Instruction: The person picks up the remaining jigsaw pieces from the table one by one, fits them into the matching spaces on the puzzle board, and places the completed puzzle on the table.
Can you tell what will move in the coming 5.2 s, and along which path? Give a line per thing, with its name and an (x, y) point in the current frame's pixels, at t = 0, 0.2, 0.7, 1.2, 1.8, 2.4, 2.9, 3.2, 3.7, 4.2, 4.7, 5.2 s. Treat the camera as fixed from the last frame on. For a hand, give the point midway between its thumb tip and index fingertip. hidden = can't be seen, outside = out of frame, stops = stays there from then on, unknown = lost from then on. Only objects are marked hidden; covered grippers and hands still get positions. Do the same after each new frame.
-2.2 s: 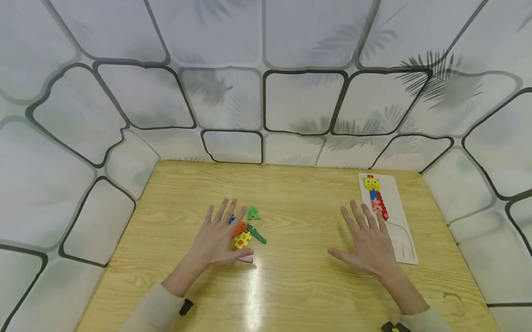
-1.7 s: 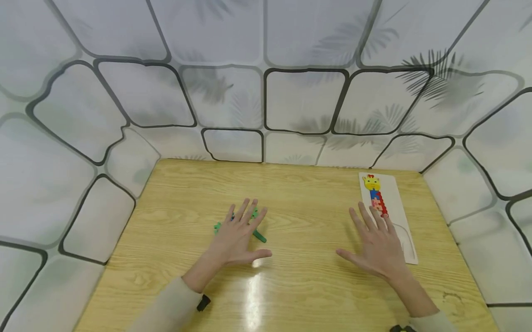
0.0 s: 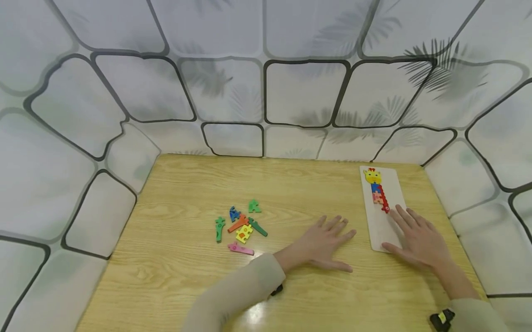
wooden giraffe puzzle board: (388, 207) (388, 207) (388, 207) (387, 207) (386, 208) (382, 208) (377, 207) (373, 206) (366, 206) (361, 205) (356, 205) (350, 206)
right hand: (385, 227) (387, 227) (393, 229) (393, 229) (391, 229) (387, 230) (383, 228) (379, 228) (372, 227) (368, 227) (363, 227) (358, 227)

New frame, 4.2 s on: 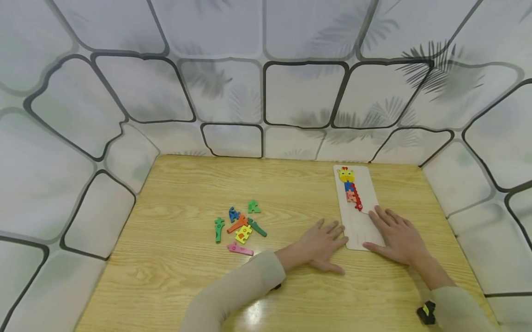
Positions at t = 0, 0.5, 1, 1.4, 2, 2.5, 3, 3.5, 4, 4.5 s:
wooden giraffe puzzle board: (359, 206) (355, 205) (349, 206) (345, 205) (337, 206) (332, 206) (327, 206) stops
right hand: (366, 227) (361, 227) (356, 227) (352, 226) (345, 226) unknown

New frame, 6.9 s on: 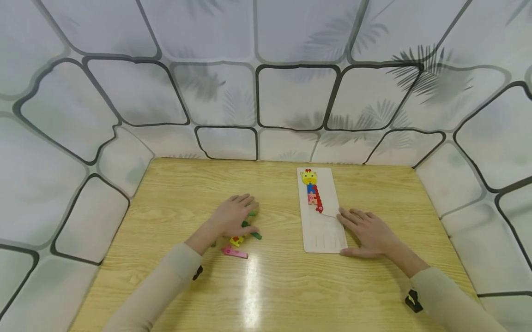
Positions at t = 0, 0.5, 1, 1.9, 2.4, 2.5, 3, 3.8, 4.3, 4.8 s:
small light green jigsaw piece: (250, 213) (250, 213) (248, 210) (248, 210) (248, 209) (248, 209) (250, 209) (263, 210) (270, 210) (279, 211)
left hand: (259, 216) (254, 212) (249, 209) (248, 208) (249, 209) (248, 209) (251, 208) (263, 209) (272, 209) (280, 210)

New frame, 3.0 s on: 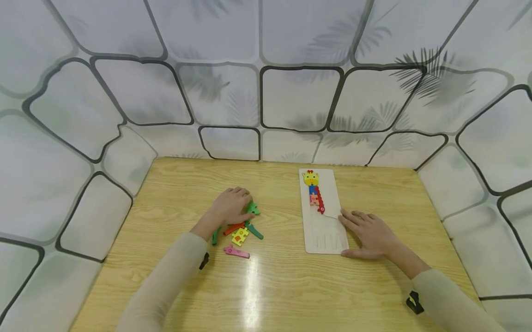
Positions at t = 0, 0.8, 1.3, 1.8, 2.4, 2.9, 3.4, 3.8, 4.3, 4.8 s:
small light green jigsaw piece: (253, 208) (265, 210) (273, 209) (281, 211) (290, 211) (298, 212) (305, 211) (310, 212) (313, 211) (314, 209)
left hand: (254, 208) (265, 209) (274, 209) (282, 210) (292, 210) (298, 211) (305, 210) (309, 211) (313, 209) (314, 208)

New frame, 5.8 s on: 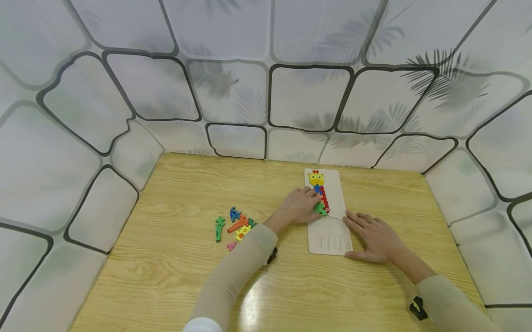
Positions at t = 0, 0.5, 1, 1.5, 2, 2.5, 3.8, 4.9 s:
left hand: (320, 208) (320, 208) (321, 208) (320, 208) (319, 208) (313, 209) (296, 205) (273, 208)

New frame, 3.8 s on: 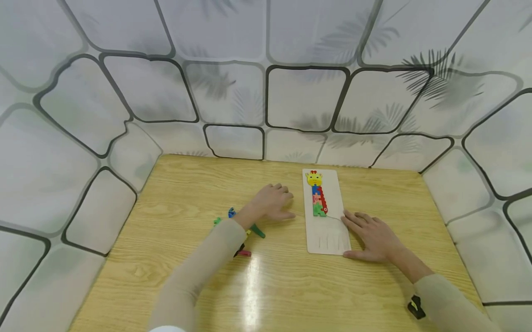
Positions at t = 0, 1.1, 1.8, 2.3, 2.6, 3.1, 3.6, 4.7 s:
left hand: (294, 205) (271, 208) (255, 209) (246, 211) (242, 212) (238, 215) (234, 217) (228, 225)

